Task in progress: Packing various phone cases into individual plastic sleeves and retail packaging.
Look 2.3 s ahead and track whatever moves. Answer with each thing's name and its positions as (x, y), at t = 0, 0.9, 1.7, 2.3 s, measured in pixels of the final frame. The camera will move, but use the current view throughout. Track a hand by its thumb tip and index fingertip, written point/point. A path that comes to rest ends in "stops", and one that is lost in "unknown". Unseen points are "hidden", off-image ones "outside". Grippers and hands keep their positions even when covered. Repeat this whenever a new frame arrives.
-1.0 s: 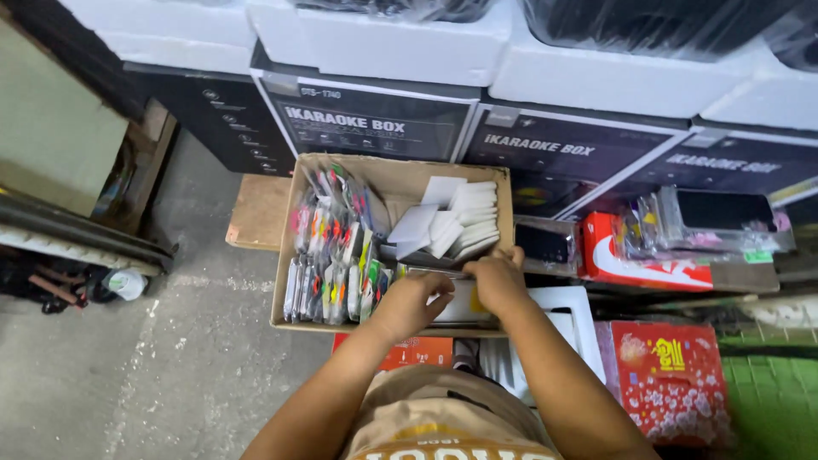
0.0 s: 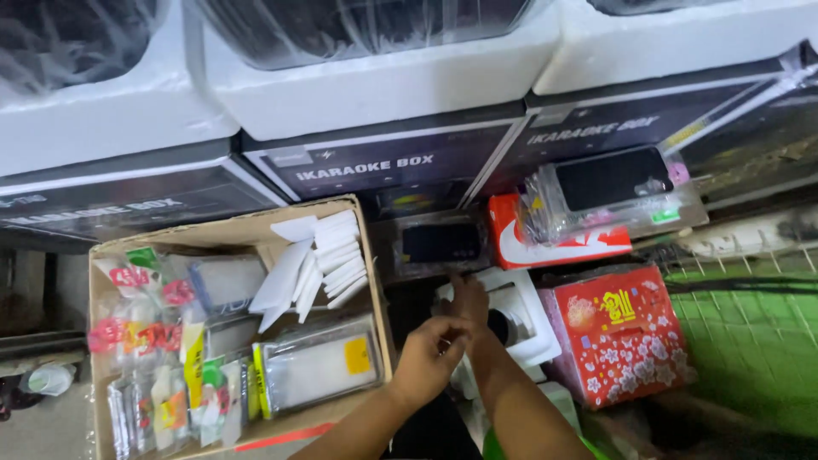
black phone case: (440, 241) (441, 224) (296, 296) (274, 305)
clear plastic sleeve: (438, 245) (433, 224) (248, 304) (218, 349)
left hand: (464, 340)/(469, 326) (433, 289)/(447, 290) (190, 305)/(269, 274) (175, 375)/(228, 312)
right hand: (442, 301)/(450, 266) (455, 251)/(460, 239) (328, 297)/(310, 287) (285, 305)/(258, 285)

